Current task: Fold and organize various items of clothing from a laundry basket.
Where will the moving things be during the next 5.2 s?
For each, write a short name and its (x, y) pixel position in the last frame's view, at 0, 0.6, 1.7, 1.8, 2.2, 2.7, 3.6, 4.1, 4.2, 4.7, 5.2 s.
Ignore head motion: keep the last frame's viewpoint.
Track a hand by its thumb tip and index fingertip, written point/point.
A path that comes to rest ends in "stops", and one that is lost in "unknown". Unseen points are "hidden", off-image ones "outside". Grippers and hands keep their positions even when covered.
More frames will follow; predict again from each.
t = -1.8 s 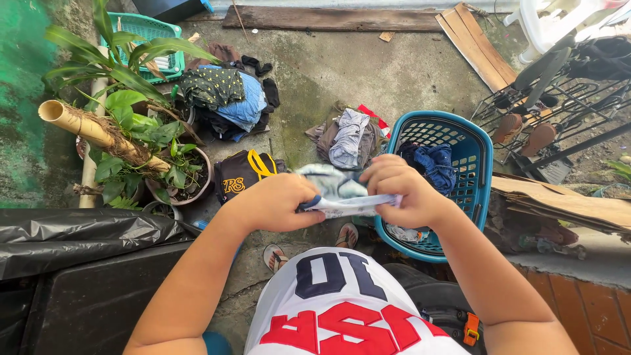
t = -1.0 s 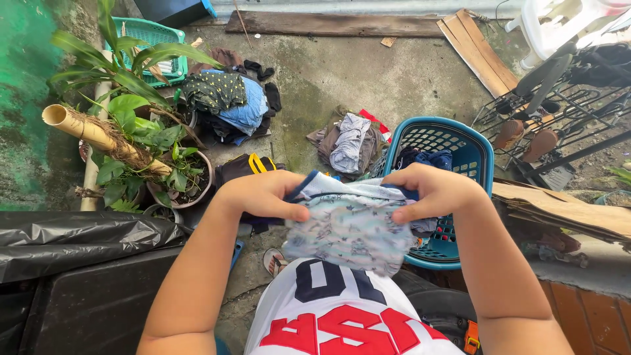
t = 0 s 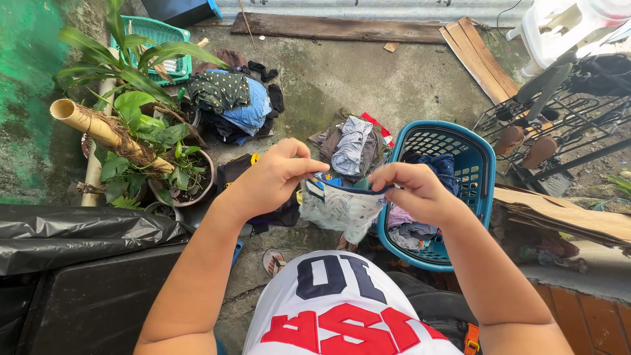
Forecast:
light blue patterned underwear with navy trim: (341, 206) (347, 201) (318, 192) (324, 190) (362, 199) (353, 168) (348, 225) (351, 173) (357, 199) (335, 194) (330, 206)
left hand: (310, 178)/(323, 169) (320, 200)/(327, 187) (296, 145)/(299, 137) (269, 121)/(265, 111) (333, 190)/(350, 190) (303, 175)/(295, 135) (326, 171)/(319, 176) (357, 190)/(343, 160) (351, 194)/(353, 184) (333, 196)/(339, 190) (324, 241)/(323, 230)
right hand: (391, 196)/(378, 190) (401, 199)/(393, 194) (342, 204)/(327, 196) (346, 199)/(334, 189) (379, 180)/(359, 176) (409, 163)/(407, 155) (392, 193)/(386, 194) (352, 168)/(355, 166) (361, 178)/(364, 171) (411, 232)/(416, 223) (412, 213)/(412, 211)

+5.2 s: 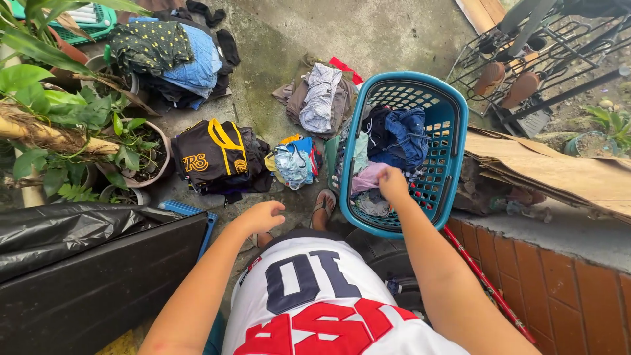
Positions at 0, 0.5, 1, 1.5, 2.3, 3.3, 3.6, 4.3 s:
pink Snoopy tank top: (369, 177) (398, 252) outside (192, 270) (163, 238) (194, 271) (227, 248) (219, 277)
left hand: (284, 221)/(284, 208) (364, 196)/(353, 140) (337, 158)/(329, 155) (225, 138)/(224, 138) (219, 143)/(154, 116) (279, 193)/(263, 157) (215, 157)/(220, 152) (226, 155)/(259, 154)
right hand: (380, 178)/(379, 176) (412, 151)/(413, 129) (314, 192)/(317, 150) (320, 145)/(315, 135) (295, 154)/(274, 125) (288, 170)/(286, 122) (309, 146)/(302, 111) (306, 180)/(308, 151)

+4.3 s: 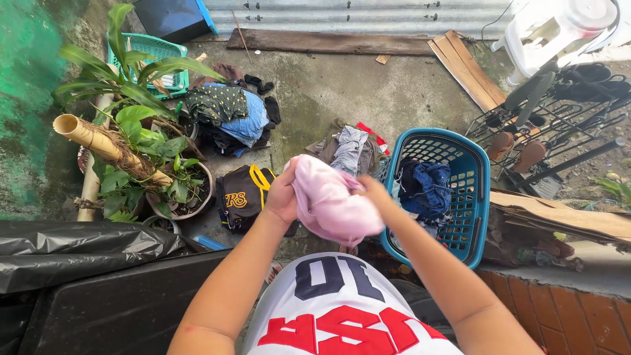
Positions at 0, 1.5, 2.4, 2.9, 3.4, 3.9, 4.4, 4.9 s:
pink Snoopy tank top: (332, 202) (328, 202) (319, 163) (322, 162) (324, 193) (324, 161) (315, 148) (316, 116)
left hand: (297, 161)/(323, 161) (264, 195)/(272, 192) (241, 154)/(244, 133) (265, 158)/(288, 164) (261, 175)/(267, 170) (207, 146)/(212, 145) (200, 113)/(211, 117) (289, 119)/(290, 106)
right hand: (352, 195)/(353, 171) (393, 180)/(398, 171) (405, 154)/(392, 142) (387, 132)/(351, 150) (388, 170)/(380, 174) (438, 142)/(426, 134) (431, 109)/(416, 111) (338, 139)/(342, 101)

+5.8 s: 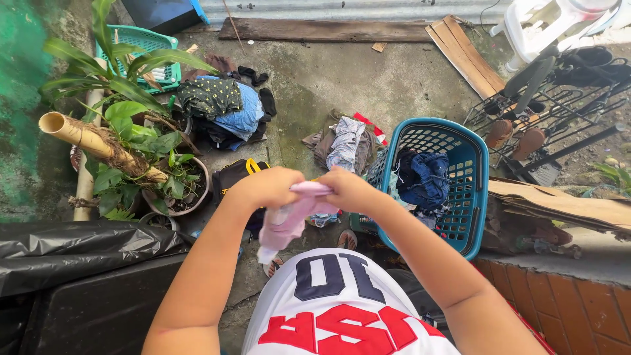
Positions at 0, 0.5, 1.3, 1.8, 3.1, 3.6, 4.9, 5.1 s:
pink Snoopy tank top: (293, 212) (323, 169) (344, 139) stops
mint green printed underwear: (396, 197) (396, 197) (396, 197) (384, 185) (374, 191) (348, 196) (304, 198) (290, 203)
left hand: (294, 197)/(300, 190) (306, 136)/(309, 135) (318, 194)/(319, 185) (318, 221)/(316, 213) (359, 212)/(355, 205) (353, 219)/(348, 201) (276, 187)/(294, 183) (262, 186)/(288, 181)
right hand: (328, 199)/(318, 192) (356, 148)/(353, 140) (420, 173)/(422, 167) (378, 182)/(376, 187) (390, 171)/(372, 170) (366, 173)/(351, 173) (324, 190)/(310, 183) (325, 192)/(323, 188)

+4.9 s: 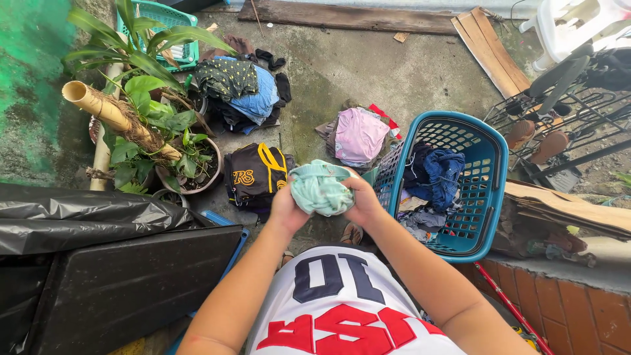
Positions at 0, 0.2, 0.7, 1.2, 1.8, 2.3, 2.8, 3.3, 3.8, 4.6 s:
mint green printed underwear: (321, 188) (307, 192) (332, 197) (346, 191) (342, 156) (352, 181) (350, 180) (347, 170) (350, 166) (345, 191)
left hand: (295, 175)/(312, 172) (281, 173)/(308, 169) (308, 255)/(305, 243) (322, 266)/(312, 254) (310, 167)/(308, 156) (310, 193)/(316, 189) (308, 193)/(322, 192) (310, 161)/(313, 156) (316, 159)/(319, 160) (347, 179)/(353, 155)
right hand: (342, 180)/(328, 173) (343, 183)/(341, 178) (362, 232)/(357, 204) (364, 157)/(372, 137) (387, 152)/(371, 154) (393, 170)/(381, 161) (388, 173)/(389, 170) (388, 174)/(385, 165) (388, 158)/(389, 164) (351, 216)/(345, 188)

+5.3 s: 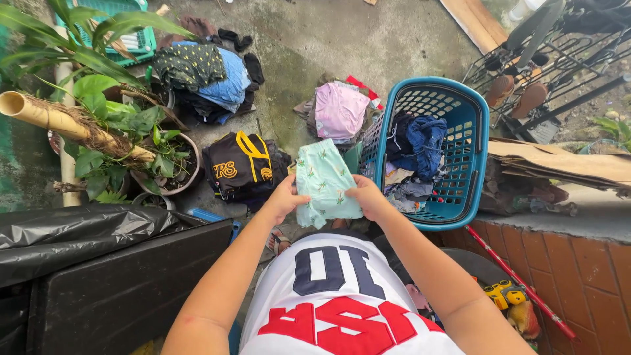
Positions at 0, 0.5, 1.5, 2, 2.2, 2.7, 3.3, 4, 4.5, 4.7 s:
dark blue shorts: (423, 145) (423, 145) (460, 134) (398, 117) (356, 117) (313, 144) (293, 151) (296, 133) (299, 150) (299, 156)
left hand: (310, 200)/(308, 176) (315, 203)/(311, 182) (365, 163)/(360, 143) (358, 98)/(355, 78) (288, 94)/(288, 71) (238, 111)/(237, 106) (226, 125)/(232, 112) (178, 129)/(199, 126) (194, 143)/(202, 136) (212, 147)/(215, 138)
right hand: (343, 192)/(337, 180) (345, 200)/(353, 184) (504, 115)/(497, 101) (451, 112)/(455, 62) (431, 130)/(431, 75) (362, 101)/(342, 57) (352, 107)/(323, 66) (393, 99)/(372, 99) (390, 107)/(394, 101) (383, 101)/(371, 69)

